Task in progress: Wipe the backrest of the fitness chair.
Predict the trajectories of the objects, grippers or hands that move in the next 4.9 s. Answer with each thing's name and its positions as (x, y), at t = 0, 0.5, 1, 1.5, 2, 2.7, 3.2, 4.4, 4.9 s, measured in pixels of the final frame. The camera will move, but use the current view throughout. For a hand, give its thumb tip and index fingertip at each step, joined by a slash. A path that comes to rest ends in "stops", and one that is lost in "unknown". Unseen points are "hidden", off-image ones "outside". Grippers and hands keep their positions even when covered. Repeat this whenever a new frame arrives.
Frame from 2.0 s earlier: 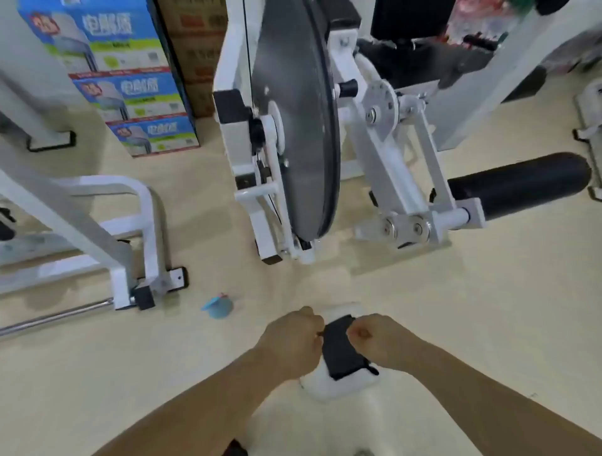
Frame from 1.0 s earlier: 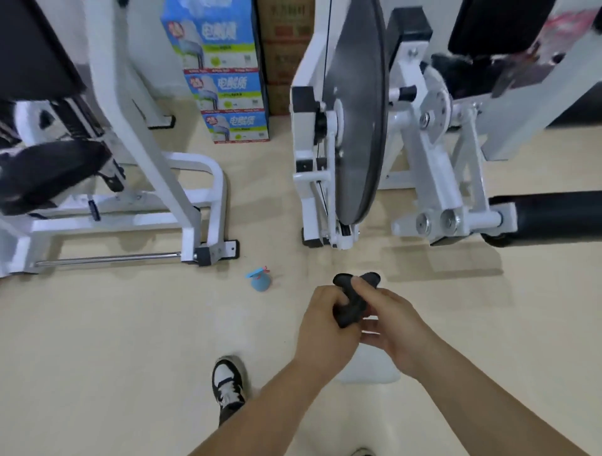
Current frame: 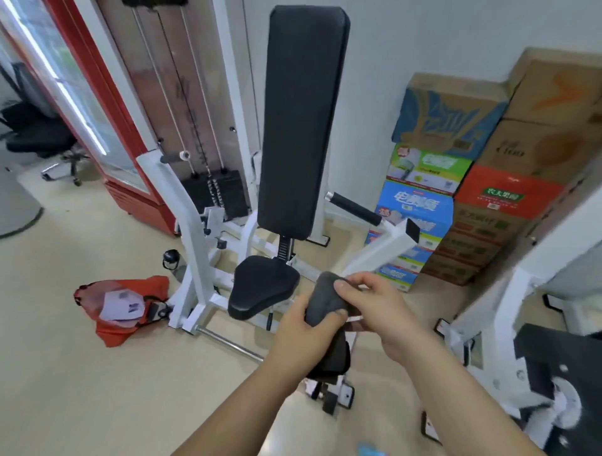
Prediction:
dark gray cleaning rag: (329, 320) (254, 175) (259, 80) (287, 6) (300, 60) outside (316, 40) outside outside
left hand: (343, 312)/(336, 301) (251, 162)/(251, 168) (258, 69)/(259, 76) (287, 21)/(283, 4) (292, 65)/(302, 54) (306, 4)/outside (312, 40)/(321, 31) outside outside
right hand: (334, 286)/(339, 290) (277, 143)/(275, 151) (302, 52)/(305, 57) (337, 8)/(340, 6) (340, 13)/(340, 10) (340, 8)/(341, 4) (341, 10)/(341, 6) (340, 10)/(338, 2) (340, 11)/(340, 12)

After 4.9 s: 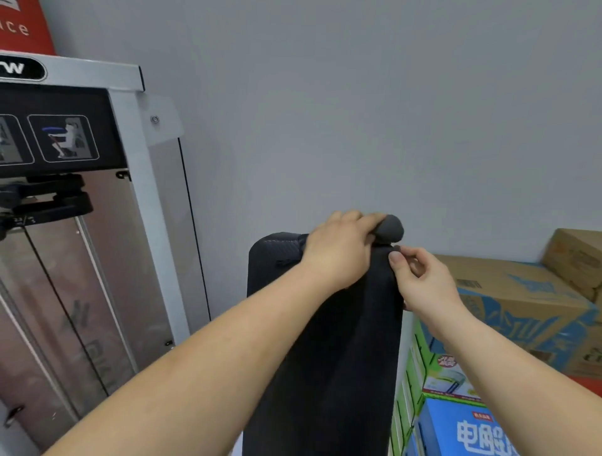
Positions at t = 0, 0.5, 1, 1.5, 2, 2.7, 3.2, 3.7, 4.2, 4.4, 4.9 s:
dark gray cleaning rag: (381, 230) (350, 231) (359, 374) (323, 368) (244, 286) (244, 303) (242, 352) (230, 432) (330, 404) (329, 382) (380, 398)
left hand: (366, 230)/(379, 210) (346, 244)/(357, 221) (367, 402)/(393, 396) (315, 403)/(326, 363) (232, 287)/(243, 284) (232, 290)/(245, 289) (222, 337)/(232, 341) (213, 416)/(212, 419) (324, 432)/(325, 412) (314, 401)/(330, 384) (378, 392)/(368, 381)
right hand: (392, 252)/(390, 251) (395, 249)/(389, 246) (425, 349)/(414, 344) (358, 303)/(368, 259) (271, 311)/(286, 233) (271, 309)/(287, 235) (264, 323)/(283, 246) (323, 359)/(334, 301) (389, 379)/(395, 326) (398, 397)/(395, 355) (396, 410)/(385, 410)

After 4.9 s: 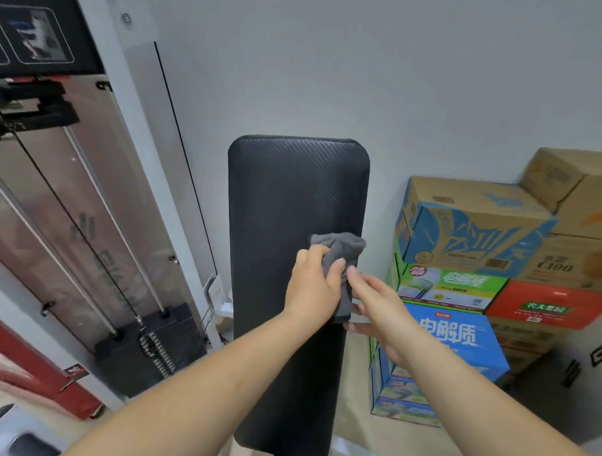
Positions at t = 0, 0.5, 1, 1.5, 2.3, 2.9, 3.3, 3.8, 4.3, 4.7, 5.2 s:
dark gray cleaning rag: (339, 265) (398, 185) (370, 263) (368, 261) (346, 373) (250, 303) (293, 269) (269, 314) (273, 394) (293, 385) (336, 387)
left hand: (337, 260)/(331, 255) (334, 230)/(329, 173) (332, 228)/(327, 174) (330, 225)/(324, 170) (301, 372)/(300, 349) (248, 309)/(243, 306) (281, 295)/(276, 267) (256, 328)/(256, 310) (261, 402)/(261, 382) (287, 401)/(285, 380) (332, 400)/(339, 382)
right hand: (348, 269)/(343, 276) (390, 171)/(389, 170) (358, 256)/(372, 253) (355, 266)/(366, 258) (342, 357)/(346, 357) (345, 305)/(356, 301) (342, 326)/(346, 322) (336, 350)/(349, 339) (331, 362)/(348, 346) (333, 357)/(349, 342) (362, 389)/(353, 384)

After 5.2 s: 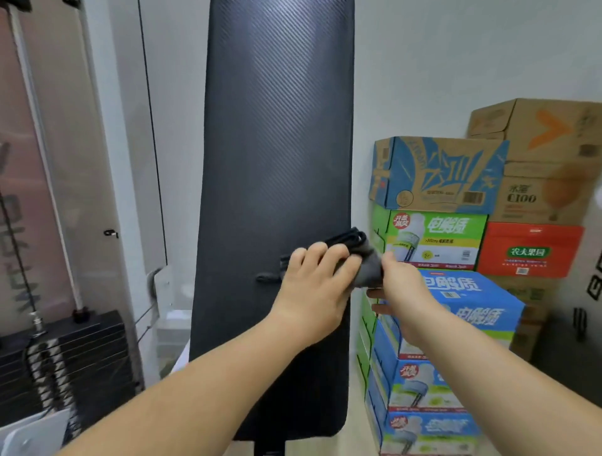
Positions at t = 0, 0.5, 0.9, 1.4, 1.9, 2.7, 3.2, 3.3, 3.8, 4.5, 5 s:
dark gray cleaning rag: (350, 260) (266, 251) (274, 370) (295, 451) (209, 125) (189, 345) (319, 362) (355, 361) (357, 136) (365, 355) outside
left hand: (347, 284)/(352, 252) (254, 277)/(252, 249) (245, 367)/(264, 354) outside/(295, 452) (202, 132)/(200, 122) (189, 361)/(180, 346) (317, 375)/(324, 351) (323, 356)/(320, 316) (304, 278)/(291, 227) (275, 376)/(277, 334) outside/(193, 414)
right hand: (384, 256)/(370, 267) (346, 306)/(346, 300) (339, 324)/(338, 317) (352, 316)/(363, 296) (242, 250)/(249, 175) (278, 327)/(289, 286) (312, 353)/(306, 355) (365, 328)/(358, 333) (353, 134)/(350, 138) (357, 363)/(381, 361) (214, 444)/(207, 448)

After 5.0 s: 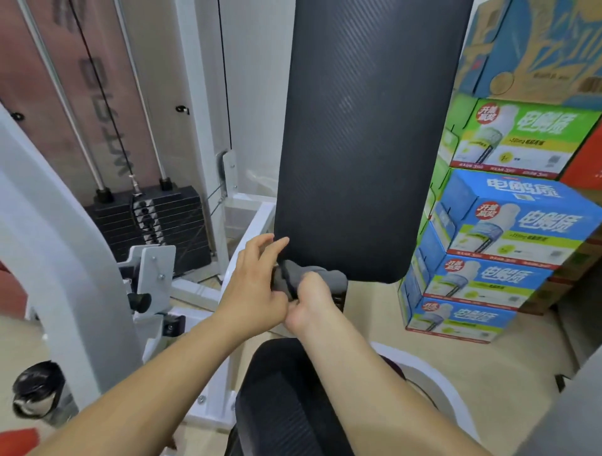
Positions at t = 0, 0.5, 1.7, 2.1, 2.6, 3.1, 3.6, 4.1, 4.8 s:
dark gray cleaning rag: (311, 280) (272, 313) (338, 321) (333, 319) (322, 325) (330, 315) (337, 320) (335, 322) (382, 324)
left hand: (274, 291)/(286, 240) (280, 303)/(270, 295) (317, 313)/(331, 308) (333, 334)/(329, 303) (305, 315)/(305, 318) (302, 324)/(306, 314) (311, 324)/(314, 309) (306, 324)/(307, 299) (318, 337)/(318, 309)
right hand: (298, 268)/(290, 273) (379, 288)/(374, 297) (371, 337)/(377, 354) (342, 304)/(341, 307) (324, 311)/(330, 311) (324, 299)/(340, 310) (337, 298)/(346, 311) (319, 308)/(331, 315) (382, 304)/(385, 304)

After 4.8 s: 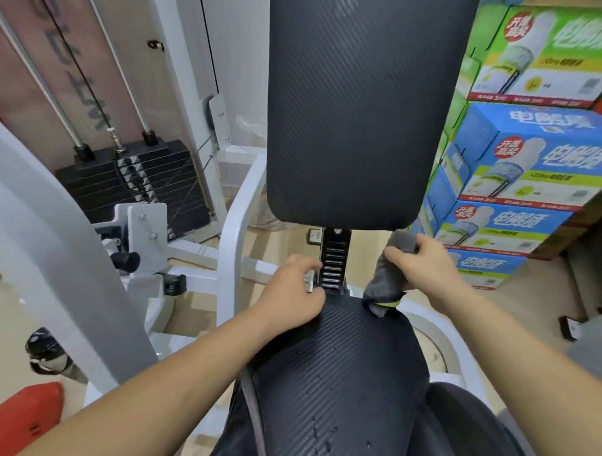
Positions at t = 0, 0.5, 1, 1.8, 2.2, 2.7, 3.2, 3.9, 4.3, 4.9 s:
dark gray cleaning rag: (389, 273) (337, 268) (349, 310) (325, 312) outside (398, 378) (417, 308) (396, 410) (364, 287) (310, 282)
left hand: (321, 289)/(320, 260) (334, 283)/(328, 281) (385, 340)/(387, 311) (331, 336)/(335, 301) outside (407, 410)/(408, 366) (424, 313)/(411, 314) (388, 438)/(404, 416) (365, 294)/(354, 306) (307, 285)/(306, 289)
right hand: (390, 251)/(393, 252) (379, 275)/(389, 298) (414, 311)/(396, 321) (412, 312)/(400, 313) (400, 314)/(398, 306) (406, 317)/(401, 309) (447, 327)/(436, 326) (401, 303)/(394, 304) (384, 301)/(378, 301) (343, 301)/(343, 301)

